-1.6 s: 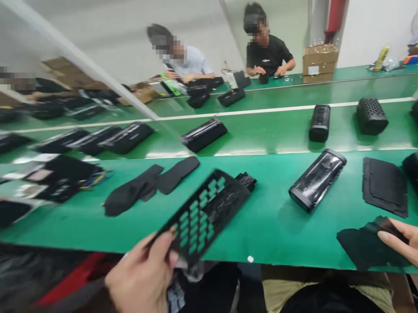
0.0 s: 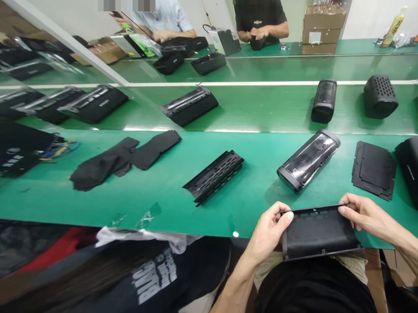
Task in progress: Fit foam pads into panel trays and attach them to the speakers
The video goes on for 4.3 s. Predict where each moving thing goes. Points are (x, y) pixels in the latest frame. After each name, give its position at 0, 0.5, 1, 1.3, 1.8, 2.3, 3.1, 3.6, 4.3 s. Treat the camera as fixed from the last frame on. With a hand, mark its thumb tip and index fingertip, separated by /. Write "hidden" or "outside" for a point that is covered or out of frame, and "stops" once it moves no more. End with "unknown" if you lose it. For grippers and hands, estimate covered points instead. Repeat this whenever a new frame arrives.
left hand: (296, 216)/(291, 219) (294, 220)/(290, 216) (294, 221)/(290, 215) (293, 220)/(289, 215) (290, 216)/(289, 217) (288, 216)/(289, 217) (289, 218)/(291, 218) (289, 219)/(291, 218) (286, 219)/(289, 213)
right hand: (337, 206)/(342, 214) (337, 214)/(340, 220) (336, 213)/(338, 219) (335, 211)/(337, 220) (331, 213)/(337, 222) (330, 214)/(336, 223) (321, 216)/(319, 221) (322, 216)/(319, 223) (338, 218)/(345, 228)

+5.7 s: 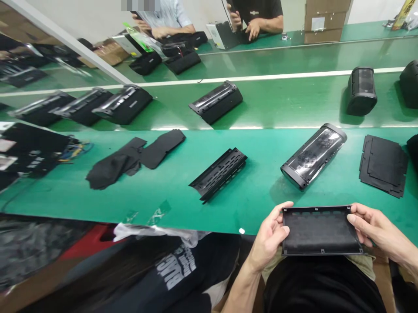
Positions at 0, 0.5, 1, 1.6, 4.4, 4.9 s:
black perforated panel tray: (320, 230) (320, 233) (323, 236) (321, 253) (270, 216) (278, 219)
thin black foam pad: (320, 232) (320, 235) (323, 237) (321, 254) (270, 216) (278, 219)
black speaker with logo: (414, 156) (414, 156) (414, 156) (414, 156) (414, 156) (368, 186)
left hand: (290, 227)/(291, 205) (289, 230)/(293, 206) (293, 237)/(294, 210) (295, 210)/(320, 224) (245, 210)/(289, 194) (245, 219)/(288, 190)
right hand: (345, 213)/(348, 220) (346, 214)/(348, 220) (352, 216)/(354, 225) (341, 205)/(338, 216) unknown

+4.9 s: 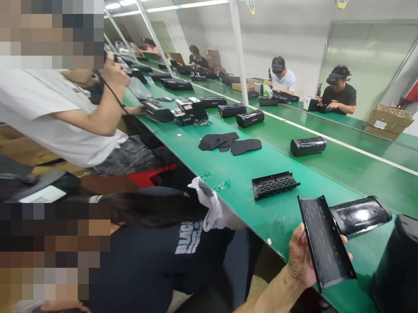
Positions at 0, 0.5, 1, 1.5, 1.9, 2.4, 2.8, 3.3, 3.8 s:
black perforated panel tray: (325, 242) (330, 251) (319, 241) hidden hidden hidden hidden hidden hidden
black speaker with logo: outside (370, 247) (345, 235) (349, 225) (348, 215) (365, 239) (386, 257) (364, 232) (377, 241)
left hand: (304, 224)/(337, 225) (319, 236)/(341, 222) (315, 235)/(338, 208) (320, 221)/(338, 197) (322, 215)/(334, 187) (317, 225)/(321, 179) unknown

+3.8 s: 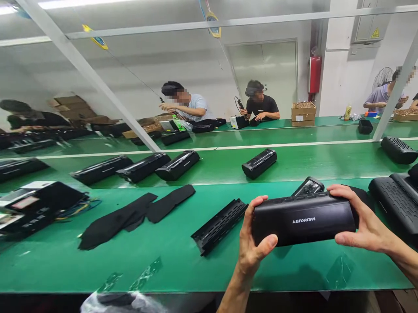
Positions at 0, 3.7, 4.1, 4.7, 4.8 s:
black perforated panel tray: (219, 225) hidden (317, 251) (327, 253) (327, 253)
thin black foam pad: hidden (352, 207) (355, 206) (359, 196) (362, 178)
right hand: (335, 240)/(329, 197) (350, 192)/(352, 196) (351, 211)/(355, 215) (359, 176)/(364, 180) (372, 157)/(374, 162)

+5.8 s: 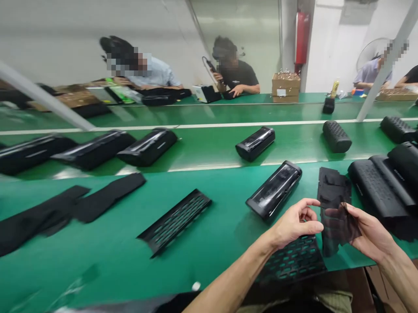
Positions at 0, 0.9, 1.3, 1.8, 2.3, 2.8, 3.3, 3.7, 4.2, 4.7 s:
black perforated panel tray: (291, 261) (296, 261) (294, 265) (293, 265) (296, 269) (295, 270) (291, 264) stops
thin black foam pad: (338, 226) (297, 262) (296, 269) (294, 268) (298, 271) (298, 272) (293, 267) stops
left hand: (325, 231)/(321, 204) (272, 253)/(268, 238) (270, 246)/(265, 252) (268, 254)/(265, 251) (265, 254)/(266, 254) (266, 253)/(268, 253) (263, 254)/(267, 250) (262, 259)/(265, 250) (262, 261)/(264, 249) (260, 262)/(264, 247)
right hand: (344, 208)/(337, 209) (318, 240)/(320, 234) (312, 234)/(318, 242) (309, 241)/(314, 245) (312, 242)/(314, 244) (313, 244)/(314, 244) (310, 240)/(312, 245) (311, 239)/(316, 245) (310, 243)/(318, 245) (311, 239)/(316, 244)

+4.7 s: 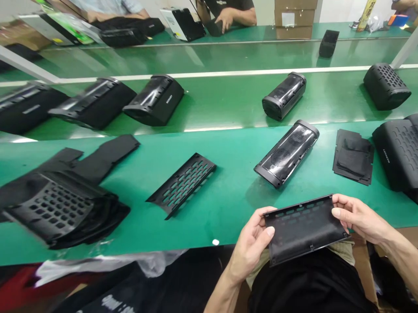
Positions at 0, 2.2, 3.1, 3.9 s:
black perforated panel tray: (306, 230) (286, 247) (267, 260) (279, 249)
thin black foam pad: (306, 231) (286, 248) (267, 261) (277, 251)
left hand: (273, 227)/(275, 211) (265, 213)/(290, 235) unknown
right hand: (329, 209)/(330, 210) (298, 217)/(309, 218) (300, 283)/(279, 254) (280, 305)/(268, 272)

